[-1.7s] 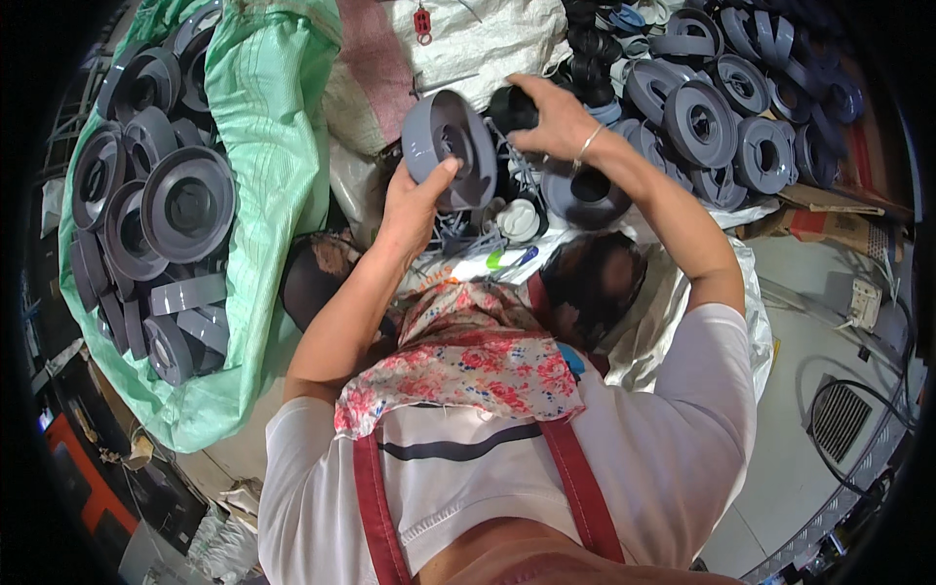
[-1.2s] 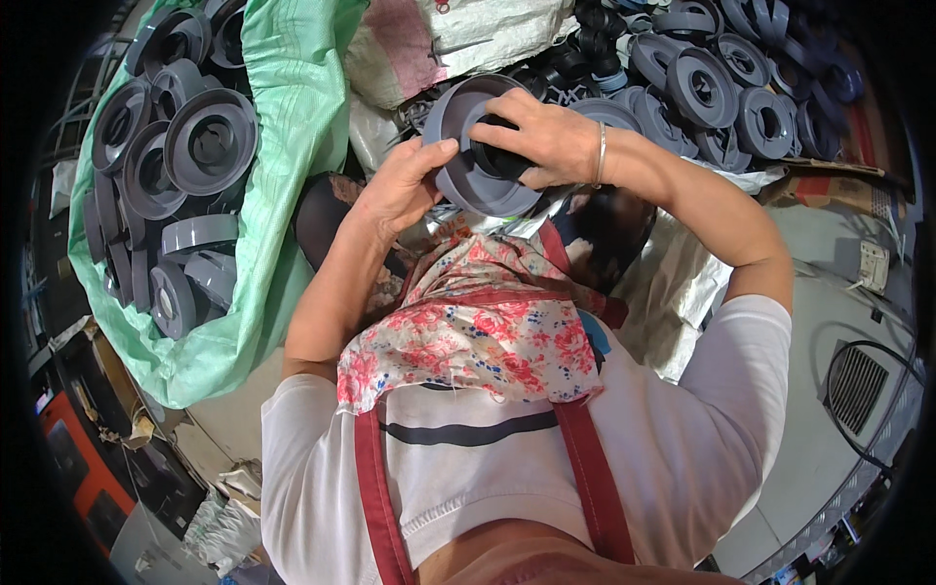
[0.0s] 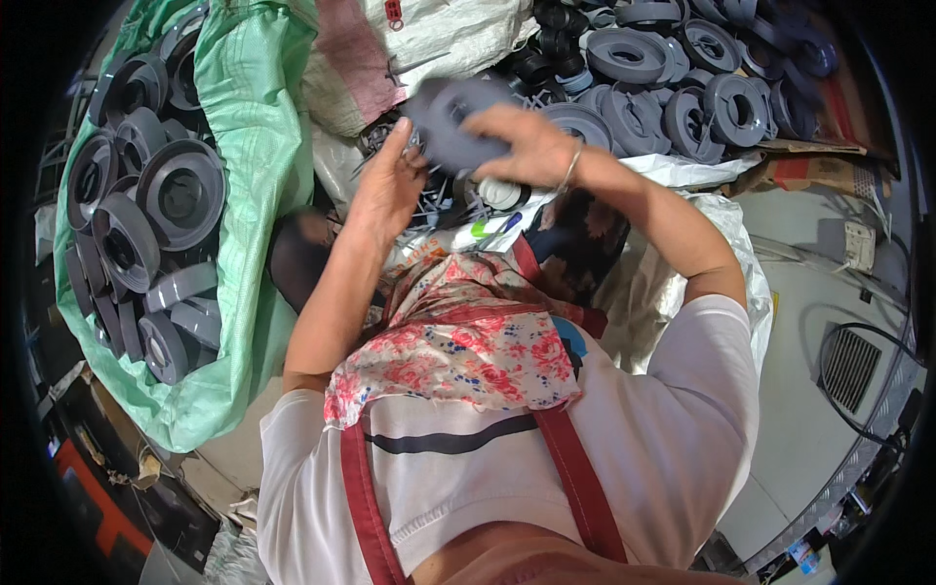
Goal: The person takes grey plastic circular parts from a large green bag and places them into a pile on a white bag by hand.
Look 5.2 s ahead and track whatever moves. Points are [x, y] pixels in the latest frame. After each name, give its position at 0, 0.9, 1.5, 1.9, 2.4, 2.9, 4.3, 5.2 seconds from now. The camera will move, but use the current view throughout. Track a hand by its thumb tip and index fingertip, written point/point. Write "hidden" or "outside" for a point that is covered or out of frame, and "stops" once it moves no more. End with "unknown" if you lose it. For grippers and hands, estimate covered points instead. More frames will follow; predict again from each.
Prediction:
grey plastic ring lid: [462, 123] [430, 171] [436, 181] [353, 128] [100, 131] [100, 131] hidden hidden
black threaded cap: hidden [446, 167] [452, 177] [379, 126] hidden hidden hidden hidden
grey plastic ring lid: [626, 54] [626, 54] [626, 54] [626, 54] [561, 55] [399, 129] [78, 257] hidden
grey plastic ring lid: [573, 136] [573, 136] [573, 136] [573, 136] [573, 136] [573, 136] [564, 142] [438, 156]
left hand: [402, 129]/[413, 136] [398, 169]/[415, 152] [403, 177]/[421, 165] [370, 173]/[345, 153] [355, 125]/[363, 121] [395, 143]/[402, 144] [208, 151]/[188, 128] [419, 164]/[427, 148]
right hand: [482, 168]/[468, 126] [472, 188]/[422, 143] [485, 196]/[424, 160] [459, 121]/[467, 150] [555, 97]/[564, 75] [570, 76]/[574, 79] [572, 134]/[589, 112] [463, 179]/[429, 125]

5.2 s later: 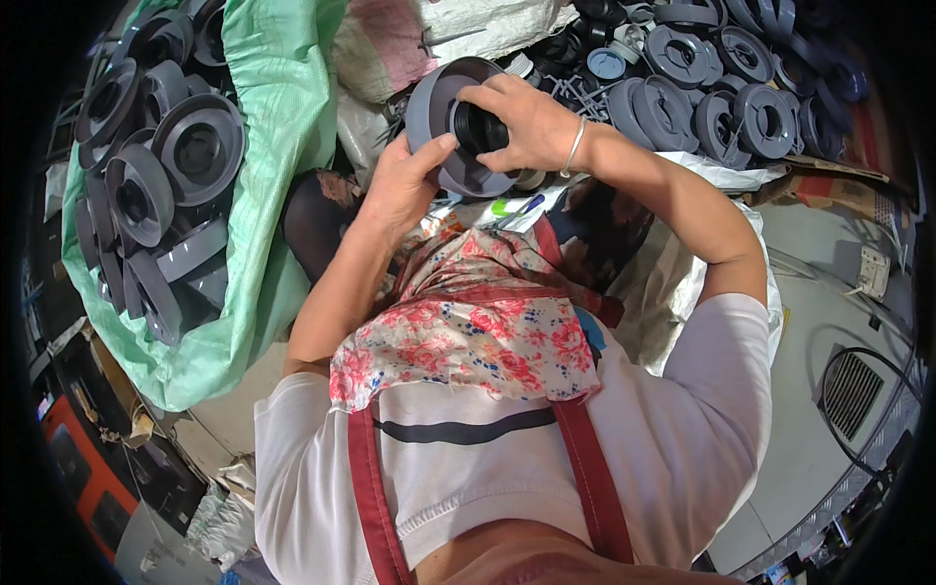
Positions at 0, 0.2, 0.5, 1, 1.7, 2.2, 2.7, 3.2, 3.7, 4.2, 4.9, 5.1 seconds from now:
grey plastic ring lid: [467, 127] [465, 140] [418, 120] [104, 195] hidden hidden hidden hidden hidden hidden hidden hidden
black threaded cap: [480, 126] [481, 141] [433, 117] hidden hidden hidden hidden hidden hidden hidden hidden hidden
grey plastic ring lid: hidden hidden hidden [538, 81] [417, 111] [471, 139] [108, 108] [121, 143] [121, 143] [121, 143] [121, 143] hidden
white threaded cap: hidden hidden hidden hidden [516, 76] [486, 145] hidden hidden hidden hidden hidden hidden
grey plastic ring lid: hidden hidden hidden [643, 112] [643, 112] [643, 112] [643, 106] [481, 117] [464, 107] [474, 133] [294, 65] [124, 133]
black threaded cap: hidden hidden hidden hidden hidden hidden hidden hidden [478, 102] [488, 130] [379, 124] [341, 126]
left hand: [447, 133]/[455, 119] [439, 144]/[451, 128] [402, 138]/[393, 120] [384, 92]/[391, 85] [447, 142]/[422, 113] [435, 139]/[452, 129] [117, 145]/[103, 139] [433, 118]/[453, 114] [434, 115]/[453, 106] [436, 136]/[456, 126] [339, 129]/[252, 92] [191, 134]/[102, 150]
right hand: [489, 154]/[460, 96] [487, 160]/[461, 109] [507, 134]/[529, 69] [543, 133]/[551, 97] [529, 61]/[536, 59] [490, 177]/[469, 111] [608, 109]/[637, 89] [524, 59]/[537, 72] [479, 123]/[486, 91] [508, 156]/[469, 107] [467, 190]/[484, 203] outside

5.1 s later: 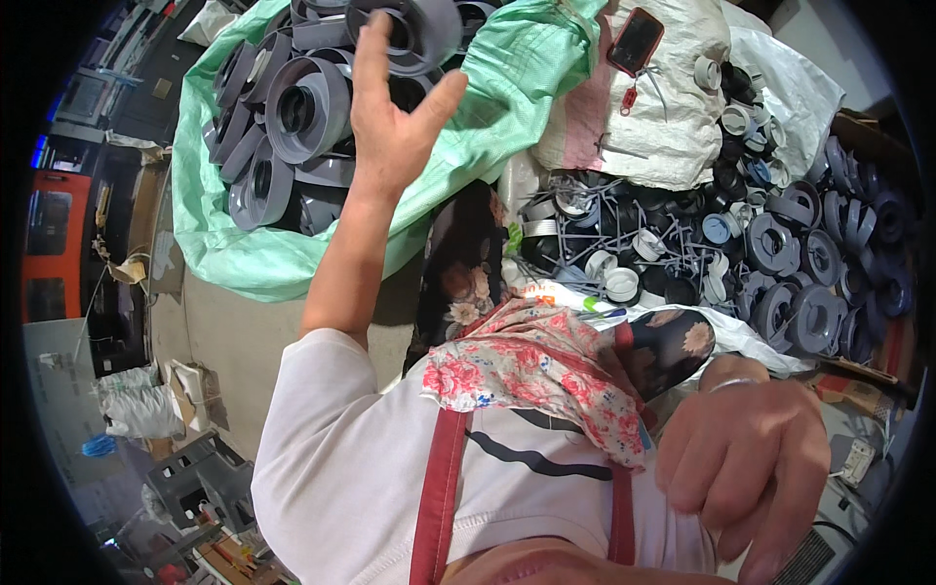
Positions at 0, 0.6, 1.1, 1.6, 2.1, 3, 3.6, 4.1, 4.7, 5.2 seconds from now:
grey plastic ring lid: [405, 29] [458, 121] [458, 121] [455, 119] [451, 93] stops
black threaded cap: [538, 168] [454, 111] [454, 111] [459, 116] [448, 94] stops
grey plastic ring lid: [307, 108] [301, 69] [274, 12] [278, 20] hidden hidden hidden hidden hidden hidden
grey plastic ring lid: hidden hidden hidden hidden hidden hidden hidden [855, 243] [709, 211] [661, 204]
grey plastic ring lid: hidden hidden hidden hidden hidden [753, 267] [642, 233] stops
grey plastic ring lid: hidden hidden hidden hidden hidden hidden hidden hidden [757, 247] [744, 210]
left hand: [466, 85]/[381, 21] [399, 110]/[376, 60] [363, 20]/outside [340, 54]/[332, 27] [313, 117]/[319, 99] [563, 319]/[591, 290] [570, 312]/[594, 287] [562, 319]/[586, 295] stops
right hand: [715, 539]/[717, 548] outside [552, 527]/[472, 526] [474, 146]/[499, 134] [571, 164]/[587, 143] [778, 255]/[770, 264] [847, 228]/[879, 243] [837, 239]/[854, 267] [785, 224]/[789, 236] [815, 266]/[834, 272]

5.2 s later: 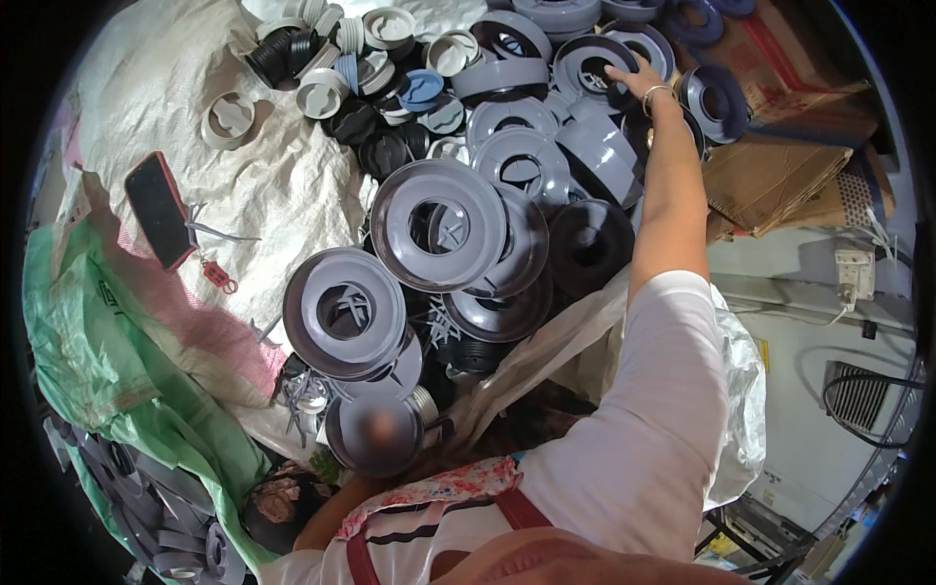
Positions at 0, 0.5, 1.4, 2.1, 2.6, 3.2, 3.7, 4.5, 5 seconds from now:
grey plastic ring lid: [592, 73] [572, 91] hidden hidden [349, 261] [329, 452] [340, 463] [313, 443] [126, 480]
black threaded cap: hidden hidden hidden hidden hidden hidden [353, 436] [343, 435] [215, 465]
right hand: [605, 75]/[632, 52] [588, 131]/[604, 104] unknown

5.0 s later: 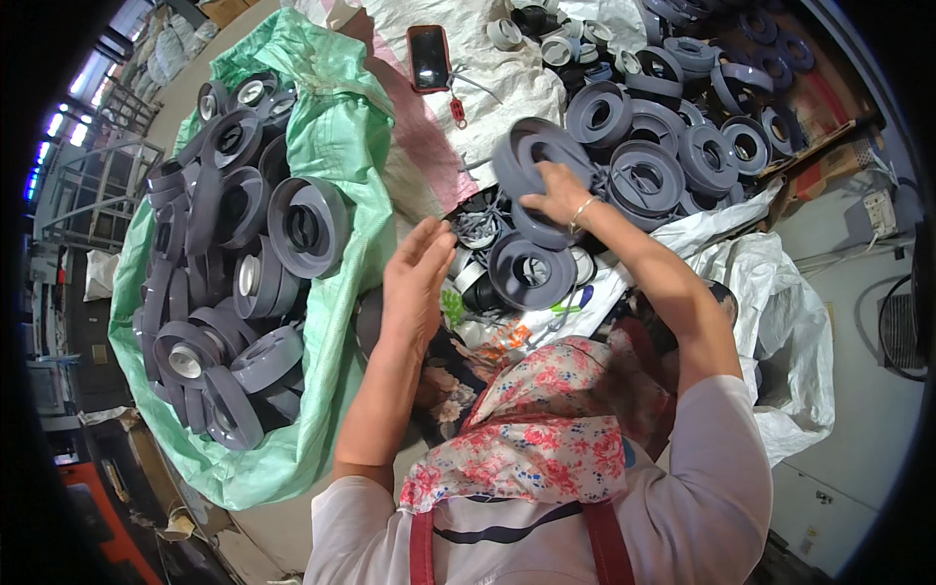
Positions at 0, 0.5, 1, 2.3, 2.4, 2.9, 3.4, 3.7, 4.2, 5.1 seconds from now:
black threaded cap: [366, 231] [241, 207] [241, 207] [241, 207] [241, 207] [241, 207] [241, 207] [241, 207] [241, 207] hidden
grey plastic ring lid: [543, 165] [436, 207] [457, 218] [514, 290] [500, 282] [151, 247] hidden hidden hidden hidden
grey plastic ring lid: [547, 216] [547, 216] [547, 216] [547, 216] [547, 216] [552, 203] [504, 225] [459, 238] [502, 255] [220, 231]
white threaded cap: hidden hidden hidden hidden hidden hidden hidden hidden [515, 254] [214, 234]
left hand: [447, 235]/[426, 216] [459, 212]/[438, 206] [477, 225]/[460, 216] [501, 308]/[509, 285] [501, 311]/[500, 284] [219, 266]/[158, 270] [464, 235]/[480, 230] [449, 250]/[446, 238] [472, 280]/[484, 266] [423, 248]/[390, 220]
right hand: [528, 207]/[539, 175] [590, 195]/[598, 183] [602, 233]/[603, 217] [518, 310]/[526, 261] [509, 284]/[532, 281] [538, 234]/[549, 202] [566, 172]/[556, 201] [587, 241]/[589, 237] [511, 292]/[506, 224] [554, 254]/[562, 259]

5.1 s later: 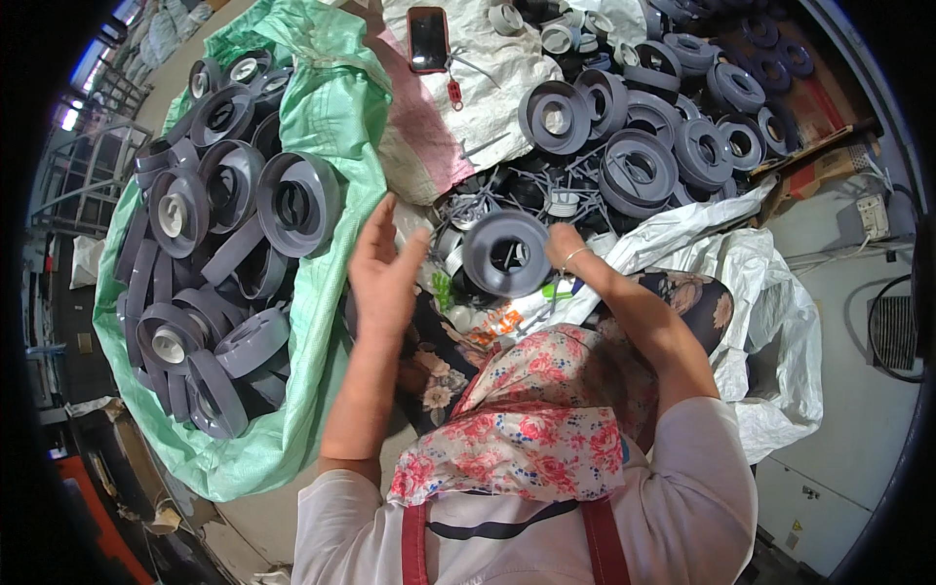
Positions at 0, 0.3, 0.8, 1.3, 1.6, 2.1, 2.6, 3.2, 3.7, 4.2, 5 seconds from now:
grey plastic ring lid: [507, 253] [460, 221] [485, 224] [494, 255] [467, 232] [451, 242] [450, 236] [441, 227] [136, 233] hidden hidden
white threaded cap: [562, 202] [560, 195] [494, 219] [502, 258] [490, 238] [462, 244] [474, 233] [462, 228] hidden hidden hidden
grey plastic ring lid: [554, 117] [554, 117] [554, 117] [554, 117] [554, 117] [554, 117] [554, 117] [554, 117] [555, 129] [442, 199] [495, 239]
left hand: [414, 230]/[381, 201] [452, 223]/[452, 218] [463, 231]/[476, 221] [465, 261]/[478, 249] [482, 285]/[466, 249] [420, 234]/[431, 235] [455, 269]/[450, 241] [448, 271]/[432, 240] [411, 201]/[384, 182] [447, 209]/[445, 207] [475, 253]/[478, 237]
right hand: [542, 241]/[551, 246] [545, 196]/[550, 201] [502, 249]/[503, 222] [521, 277]/[478, 240] [481, 220]/[489, 248] [471, 271]/[457, 216] [474, 266]/[467, 198] [462, 239]/[473, 238] [533, 172]/[542, 144] [525, 207]/[533, 200] [499, 249]/[506, 226]

